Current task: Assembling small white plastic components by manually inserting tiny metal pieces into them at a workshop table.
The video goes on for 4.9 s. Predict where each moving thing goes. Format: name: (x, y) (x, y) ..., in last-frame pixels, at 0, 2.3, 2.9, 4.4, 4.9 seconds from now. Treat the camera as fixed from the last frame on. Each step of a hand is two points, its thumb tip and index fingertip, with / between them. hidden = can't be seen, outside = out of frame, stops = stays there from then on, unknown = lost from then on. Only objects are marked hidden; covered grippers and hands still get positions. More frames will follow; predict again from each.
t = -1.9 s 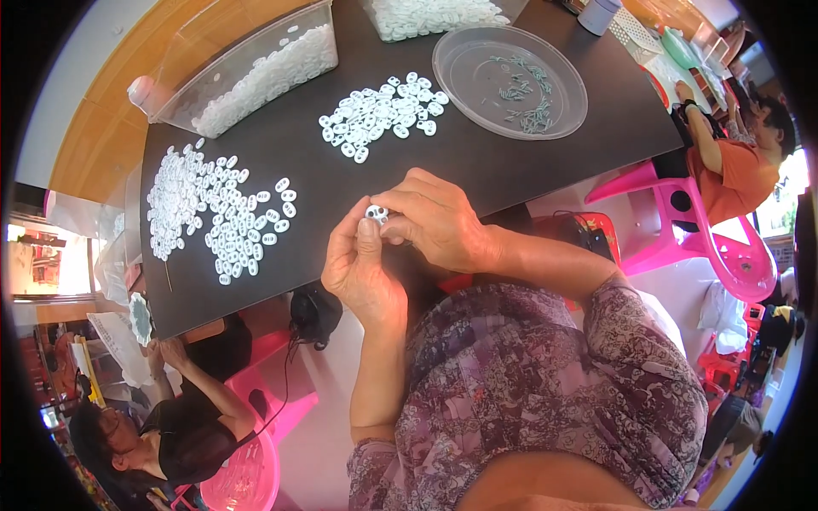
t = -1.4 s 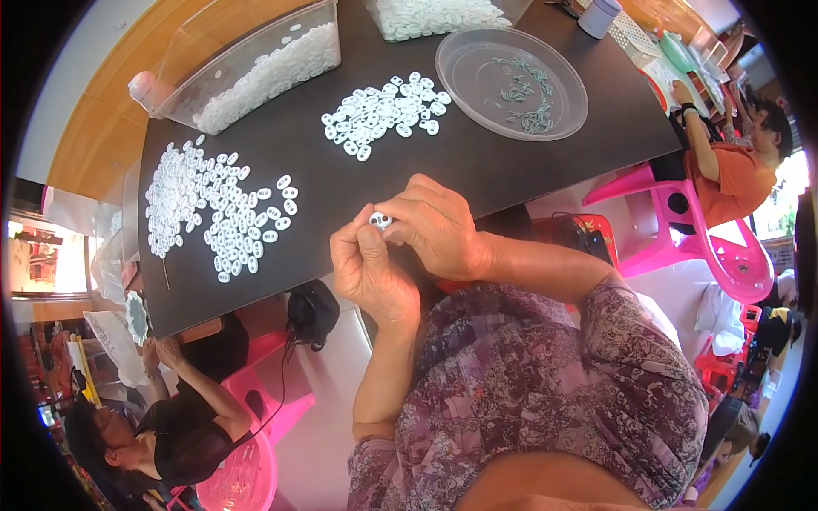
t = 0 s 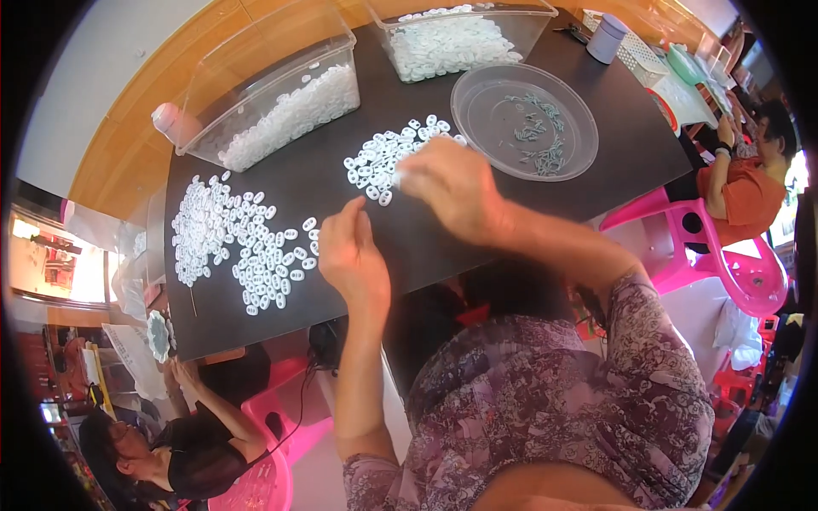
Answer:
white oval plastic piece: hidden (399, 230) (397, 244) (393, 261) (378, 258)
tiny metal pin: hidden hidden (407, 245) (399, 258) (385, 253)
left hand: (363, 216)/(362, 203) (390, 233)/(390, 227) (398, 245)/(395, 239) (395, 262)/(396, 258) (377, 258)/(378, 255)
right hand: (405, 181)/(406, 167) (491, 147)/(493, 142) (417, 241)/(411, 233) (406, 257)/(411, 254) (399, 202)/(389, 196)

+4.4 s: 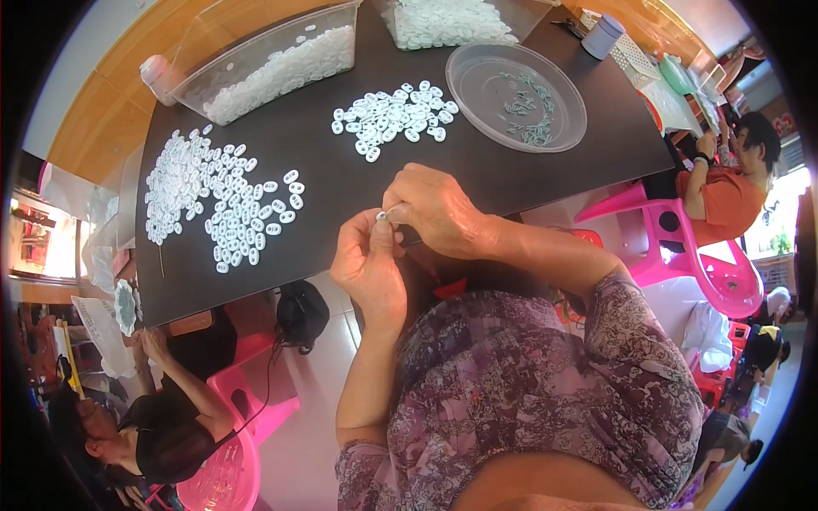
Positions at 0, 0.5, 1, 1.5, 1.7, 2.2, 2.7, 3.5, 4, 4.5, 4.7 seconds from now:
white oval plastic piece: (381, 216) (365, 212) (363, 214) (363, 212) (363, 213) (375, 214) (374, 219) (372, 223) (370, 223) (375, 222) (377, 220)
white oval plastic piece: hidden (374, 155) (385, 165) (390, 172) (388, 181) (386, 194) (379, 202) (374, 206) stops
tiny metal pin: (387, 213) (372, 208) (371, 209) (371, 208) (371, 208) (382, 208) (379, 214) (375, 218) hidden hidden hidden
left hand: (383, 217)/(384, 213) (364, 212)/(365, 210) (362, 214)/(362, 209) (363, 213)/(363, 208) (362, 213)/(362, 207) (375, 214)/(371, 206) (375, 217)/(372, 211) (373, 219)/(369, 214) (372, 220)/(365, 207) stops
right hand: (395, 213)/(400, 210) (390, 160)/(380, 153) (400, 162)/(390, 160) (399, 175)/(393, 163) (395, 189)/(389, 173) (395, 195)/(387, 188) (390, 198)/(385, 192) (388, 205)/(382, 198) (384, 213)/(380, 209) (388, 224)/(377, 206) (389, 223)/(380, 203)

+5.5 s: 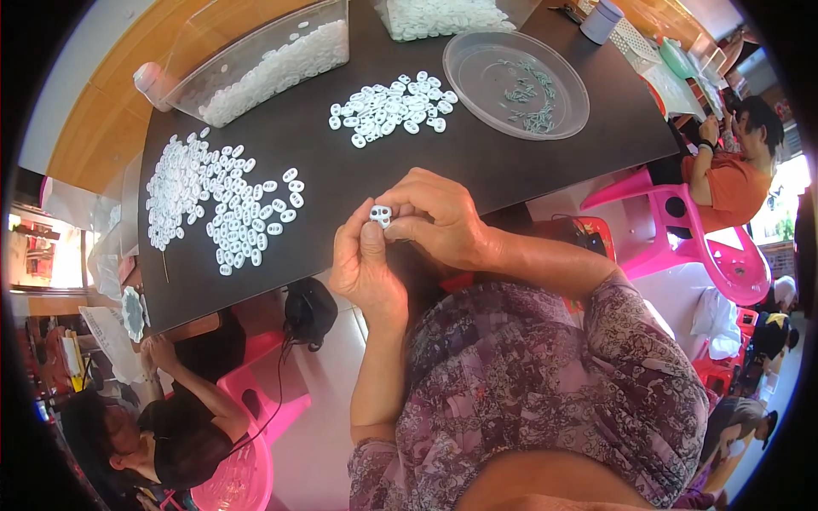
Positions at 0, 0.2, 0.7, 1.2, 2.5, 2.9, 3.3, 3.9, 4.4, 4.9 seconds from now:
white oval plastic piece: (380, 212) (377, 216) (372, 220) (375, 218) (398, 173) hidden hidden hidden hidden hidden
left hand: (371, 221)/(368, 204) (367, 226)/(367, 210) (361, 234)/(358, 214) (364, 230)/(364, 214) (348, 186)/(347, 166) (346, 133)/(354, 113) (351, 161)/(358, 132) (368, 173)/(378, 151) (399, 166)/(403, 163) (410, 168)/(414, 164)
right hand: (393, 226)/(382, 204) (390, 227)/(379, 205) (384, 231)/(378, 207) (382, 229)/(380, 206) (401, 178)/(404, 167) outside outside (401, 12)/(399, 6) (434, 107)/(431, 98) (522, 85)/(518, 83)

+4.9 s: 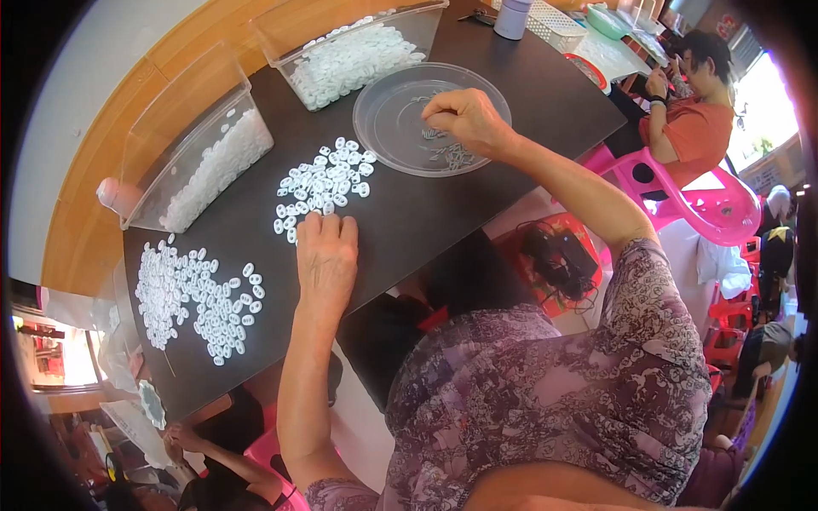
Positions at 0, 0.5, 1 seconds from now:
right hand: (432, 122)/(428, 120) (434, 152)/(434, 150) (424, 134)/(427, 132)

